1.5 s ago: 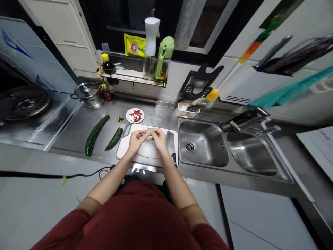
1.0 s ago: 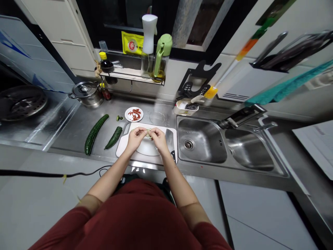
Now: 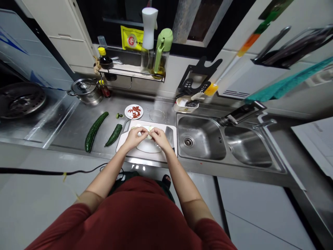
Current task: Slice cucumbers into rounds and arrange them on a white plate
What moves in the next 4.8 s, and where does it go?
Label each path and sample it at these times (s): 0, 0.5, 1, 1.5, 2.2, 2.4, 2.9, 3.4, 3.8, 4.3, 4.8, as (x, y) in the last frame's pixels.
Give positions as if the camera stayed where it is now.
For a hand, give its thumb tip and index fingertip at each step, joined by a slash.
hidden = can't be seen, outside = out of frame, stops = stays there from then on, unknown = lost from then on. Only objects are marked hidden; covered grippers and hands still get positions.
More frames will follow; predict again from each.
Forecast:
right hand: (150, 133)/(151, 135) (150, 132)/(150, 133) (149, 132)/(149, 133) (149, 131)/(152, 133) (150, 131)/(154, 131) (152, 131)/(154, 131) (153, 130)/(154, 131) (152, 130)/(154, 131) (152, 130)/(154, 131) (153, 130)/(154, 130) (153, 130)/(156, 128)

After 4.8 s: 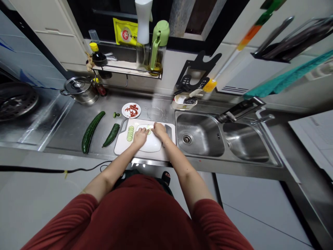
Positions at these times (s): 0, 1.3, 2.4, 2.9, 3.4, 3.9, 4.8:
left hand: (147, 134)/(150, 130) (146, 133)/(150, 131) (147, 133)/(150, 131) (146, 132)/(149, 131) (147, 133)/(149, 132) (146, 133)/(149, 132) (135, 141)/(137, 138)
right hand: (151, 129)/(154, 127) (152, 130)/(154, 128) (152, 131)/(154, 129) (152, 131)/(154, 130) (152, 133)/(153, 130) (151, 132)/(151, 130) (145, 143)/(145, 140)

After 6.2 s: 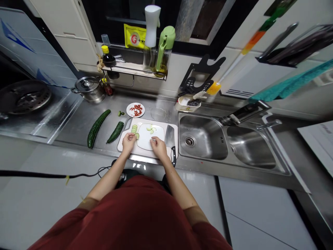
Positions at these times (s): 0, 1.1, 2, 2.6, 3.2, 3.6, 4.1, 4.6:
thin cucumber slice: (137, 135) (150, 139) (153, 141) (157, 140) (160, 136) stops
left hand: (137, 136)/(134, 135) (150, 137)/(150, 138) (154, 141)/(151, 134) (157, 141)/(155, 135) (158, 137)/(160, 133) stops
right hand: (152, 140)/(151, 138) (153, 138)/(151, 138) (155, 142)/(154, 143) (159, 143)/(158, 144) (162, 138)/(162, 139) (162, 140)/(162, 139) stops

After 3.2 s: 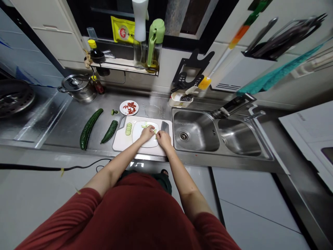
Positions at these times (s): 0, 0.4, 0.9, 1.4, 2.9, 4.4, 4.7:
left hand: (154, 133)/(155, 129) (153, 133)/(156, 131) (154, 133)/(155, 131) (155, 133)/(155, 131) (154, 132)/(155, 130) (142, 134)/(142, 133) (131, 134)/(130, 131)
right hand: (158, 134)/(157, 136) (158, 136)/(157, 135) (157, 137)/(157, 136) (156, 137)/(157, 136) (156, 137)/(156, 135) (152, 135)/(152, 132) (149, 138)/(149, 136)

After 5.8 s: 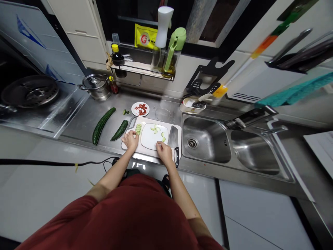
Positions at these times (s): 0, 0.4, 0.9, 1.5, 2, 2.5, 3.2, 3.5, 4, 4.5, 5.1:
thin cucumber slice: (137, 133) (143, 129) (154, 129) (155, 129) (156, 129) (156, 129) (154, 130) (153, 131) (155, 133) (161, 135) (163, 135)
left hand: (136, 135)/(136, 134) (142, 130)/(140, 129) (151, 128)/(149, 126) (150, 125)/(151, 125) (153, 124)/(157, 130) (155, 129)/(155, 124) (157, 133)/(155, 125) (157, 135)/(156, 127) (159, 135)/(156, 131) (159, 135)/(159, 132) (159, 136)/(160, 134)
right hand: (158, 144)/(157, 143) (159, 141)/(158, 139) (159, 126)/(157, 123) (157, 124)/(156, 126) (158, 124)/(156, 127) (157, 127)/(157, 131) (157, 131)/(158, 134) (158, 133)/(158, 135) (159, 134)/(159, 135) (163, 135)/(163, 136) (165, 135)/(166, 135)

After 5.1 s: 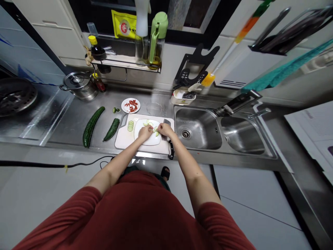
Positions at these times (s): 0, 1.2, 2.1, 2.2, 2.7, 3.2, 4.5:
right hand: (158, 129)/(159, 130) (161, 131)/(162, 131) (163, 132)/(163, 131) (165, 131)/(164, 130) (161, 131)/(160, 130) stops

